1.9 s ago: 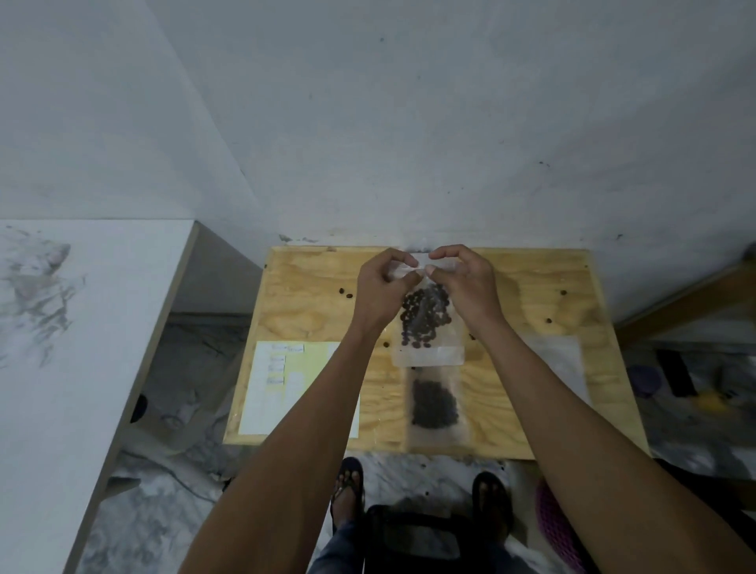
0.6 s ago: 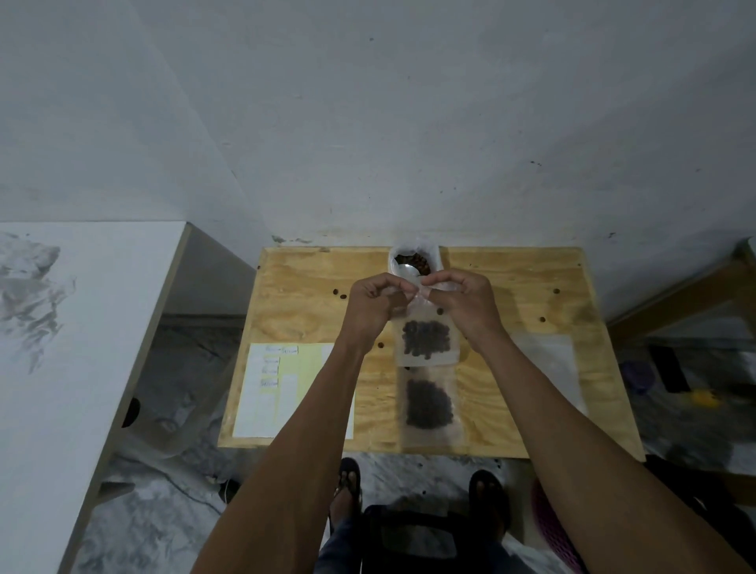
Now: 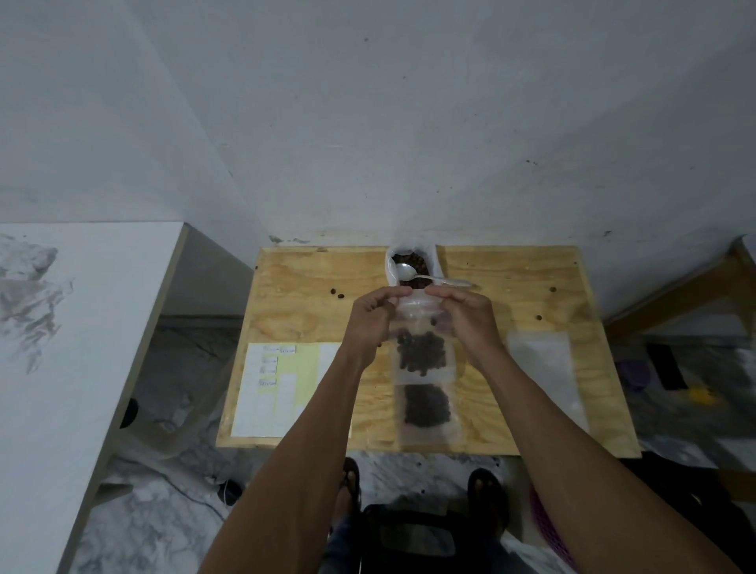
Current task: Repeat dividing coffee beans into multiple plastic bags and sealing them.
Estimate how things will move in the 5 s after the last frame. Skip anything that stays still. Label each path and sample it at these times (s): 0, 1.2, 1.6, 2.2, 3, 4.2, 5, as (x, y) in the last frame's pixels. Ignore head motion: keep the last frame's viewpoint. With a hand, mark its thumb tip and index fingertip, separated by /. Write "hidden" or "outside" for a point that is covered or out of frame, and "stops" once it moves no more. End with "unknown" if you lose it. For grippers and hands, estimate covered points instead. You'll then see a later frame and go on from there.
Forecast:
translucent zip pouch: (423, 343) (427, 393) stops
translucent zip pouch: (549, 376) (549, 376) (572, 377) (574, 350) (439, 334) (395, 325) (417, 342)
left hand: (392, 303)/(410, 294) (487, 356)/(491, 352) (524, 365)/(518, 343) (517, 332)/(523, 316) (445, 287)/(431, 300) (411, 306)/(421, 292) (414, 308)/(419, 292)
right hand: (441, 304)/(426, 291) (535, 355)/(548, 343) (565, 372)/(568, 371) (564, 340)/(577, 332) (442, 308)/(446, 295) (430, 305)/(421, 286) (441, 306)/(424, 284)

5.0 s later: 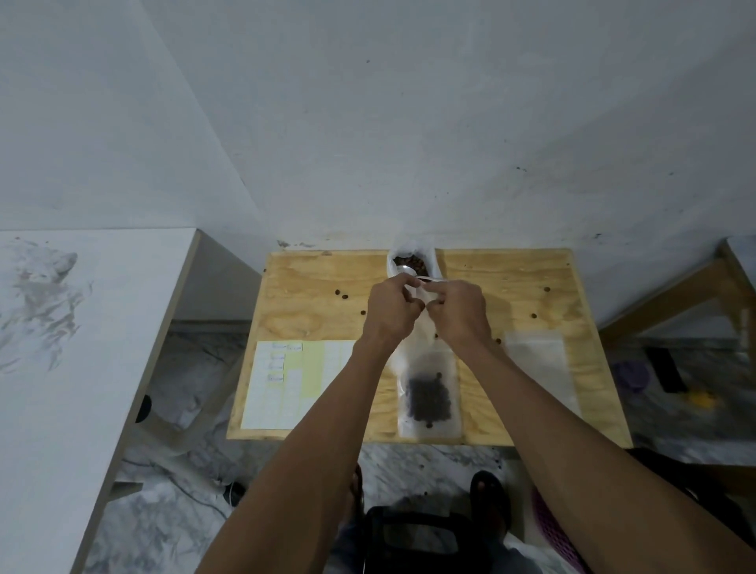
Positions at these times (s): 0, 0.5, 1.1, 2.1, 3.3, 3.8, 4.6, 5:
translucent zip pouch: (416, 331) (408, 310) (393, 328) (393, 325) (396, 316) stops
metal spoon: (424, 277) (424, 277) (424, 277) (442, 272) (449, 281) (449, 275) (440, 288) (447, 278)
left hand: (414, 305)/(419, 290) (440, 322)/(409, 279) (428, 325)/(388, 287) (426, 311)/(398, 282) (430, 302)/(391, 282) (430, 294)/(388, 282) (435, 291)/(406, 272) (427, 300)/(395, 275)
right hand: (439, 303)/(423, 282) (437, 292)/(420, 269) (445, 304)/(447, 302) (452, 265)/(450, 265) (457, 276)/(456, 274) (461, 270)/(458, 271) (445, 283)/(445, 280) (456, 274)/(452, 273)

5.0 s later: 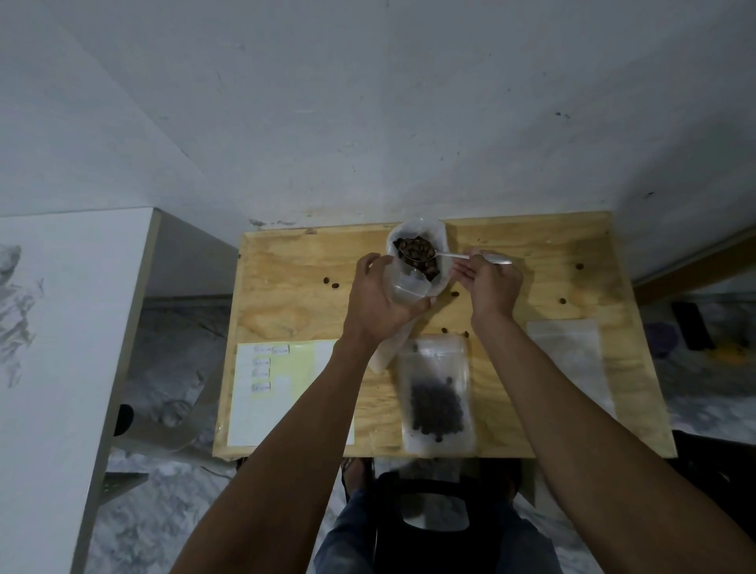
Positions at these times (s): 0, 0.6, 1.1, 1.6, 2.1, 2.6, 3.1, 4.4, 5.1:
translucent zip pouch: (402, 314) (394, 305) (378, 300) (399, 312) (401, 308) (397, 309) (376, 302) (422, 336) (430, 334)
metal spoon: (457, 256) (446, 259) (445, 264) (450, 258) (459, 255) (450, 259) (443, 264) hidden (440, 264)
left hand: (434, 298)/(394, 262) (432, 292)/(384, 257) (416, 291)/(363, 253) (445, 299)/(403, 260) (445, 300)/(403, 262) (433, 296)/(386, 260) (406, 294)/(350, 253) (404, 282)/(401, 277) (395, 304)/(410, 298)
right hand: (469, 258)/(464, 256) (462, 252)/(455, 255) (458, 262)/(456, 262) (460, 261)/(457, 259) (479, 256)/(472, 255) (469, 249)/(457, 254) (455, 261)/(491, 259) (414, 279)/(416, 272) (452, 305)/(434, 280)

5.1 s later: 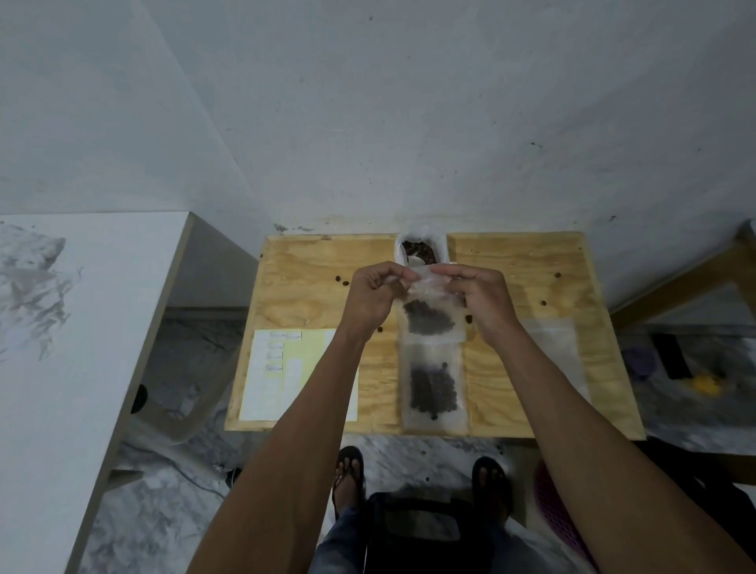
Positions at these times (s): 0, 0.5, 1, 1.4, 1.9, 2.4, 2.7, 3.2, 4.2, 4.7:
translucent zip pouch: (430, 308) (431, 368) (436, 380) stops
translucent zip pouch: (556, 360) (556, 360) (556, 360) (556, 360) (540, 364) (546, 349) (493, 318) (429, 304) (416, 290) (421, 284)
left hand: (400, 289)/(414, 280) (401, 334)/(415, 329) (412, 347)/(415, 322) (477, 328)/(479, 315) (536, 344)/(525, 318) (533, 317)/(518, 301) (492, 280)/(497, 271) (442, 261)/(425, 264) (417, 257)/(418, 253) (412, 270)/(421, 247)
right hand: (448, 289)/(434, 267) (444, 332)/(436, 320) (441, 354)/(439, 341) (521, 339)/(524, 324) (572, 353)/(582, 324) (582, 333)/(607, 315) (540, 281)/(532, 281) (445, 284)/(447, 278) (419, 271)/(413, 260) (443, 267)/(432, 249)

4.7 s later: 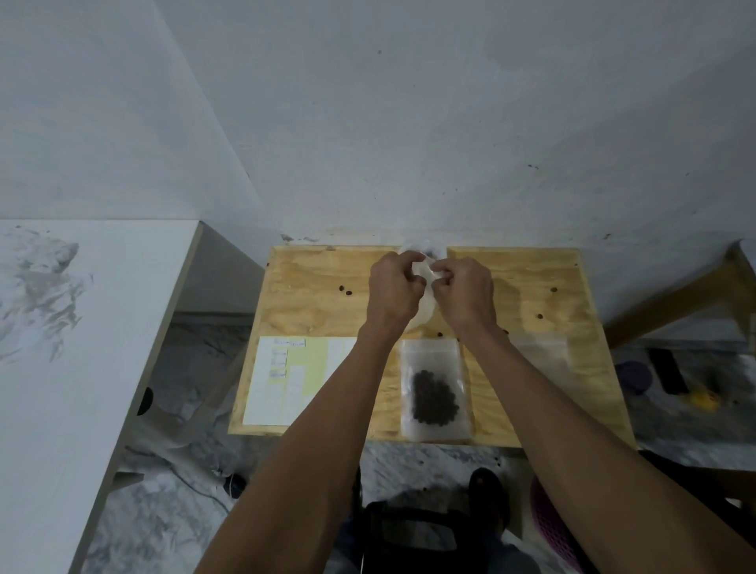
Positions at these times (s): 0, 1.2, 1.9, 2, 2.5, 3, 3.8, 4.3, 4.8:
translucent zip pouch: (422, 296) (390, 320) (397, 306) (397, 305) (406, 286) (392, 314) (395, 318) (401, 305) (398, 307)
metal spoon: (443, 280) (443, 280) (453, 262) (452, 267) (456, 283) (456, 280) (458, 267) (452, 283) (455, 282)
left hand: (413, 282)/(423, 260) (419, 312)/(388, 275) (424, 284)/(405, 266) (426, 280)/(405, 263) (434, 257)/(417, 252) (426, 300)/(400, 273) (427, 302)/(390, 273) (432, 286)/(405, 265) (428, 296)/(402, 266)
right hand: (443, 280)/(433, 263) (452, 297)/(456, 297) (465, 268)/(462, 264) (465, 273)/(463, 271) (457, 282)/(458, 281) (466, 281)/(465, 280) (473, 267)/(469, 266) (461, 288)/(460, 284) (465, 282)/(465, 282)

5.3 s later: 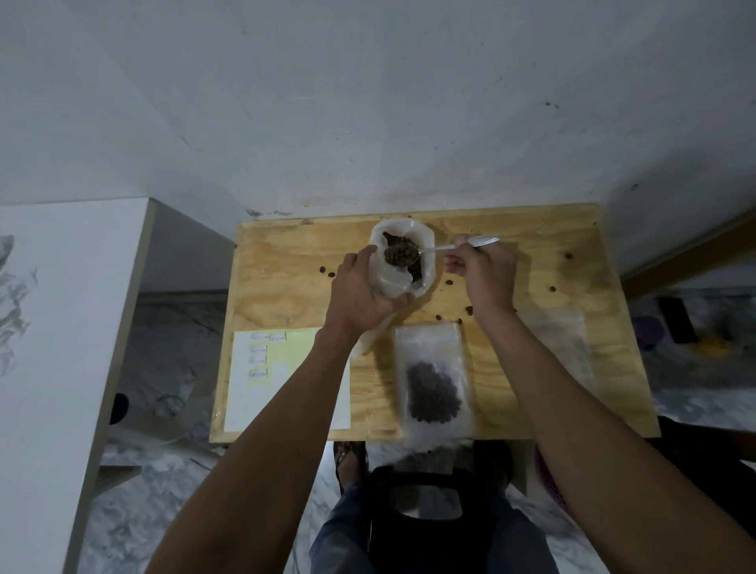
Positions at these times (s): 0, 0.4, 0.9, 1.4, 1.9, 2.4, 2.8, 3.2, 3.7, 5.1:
translucent zip pouch: (382, 302) (386, 304) (410, 283) (393, 288) (396, 288) (372, 288) (382, 271) (404, 277) (419, 296) (436, 385)
metal spoon: (442, 247) (448, 246) (456, 265) (466, 240) (439, 254) (431, 259) hidden hidden hidden (431, 263)
left hand: (415, 294)/(377, 252) (419, 290)/(380, 253) (444, 274)/(406, 235) (424, 291)/(390, 242) (429, 287)/(386, 244) (400, 289)/(348, 245) (414, 264)/(355, 221) (383, 238)/(367, 211) (408, 243)/(400, 235) (405, 349)/(405, 335)
right hand: (457, 243)/(450, 245) (462, 250)/(460, 245) (462, 267)/(463, 263) (485, 245)/(479, 242) (457, 244)/(448, 246) (440, 264)/(448, 261) (401, 241)/(409, 246) (440, 219)/(447, 206) (425, 245)/(420, 239) (447, 336)/(452, 320)

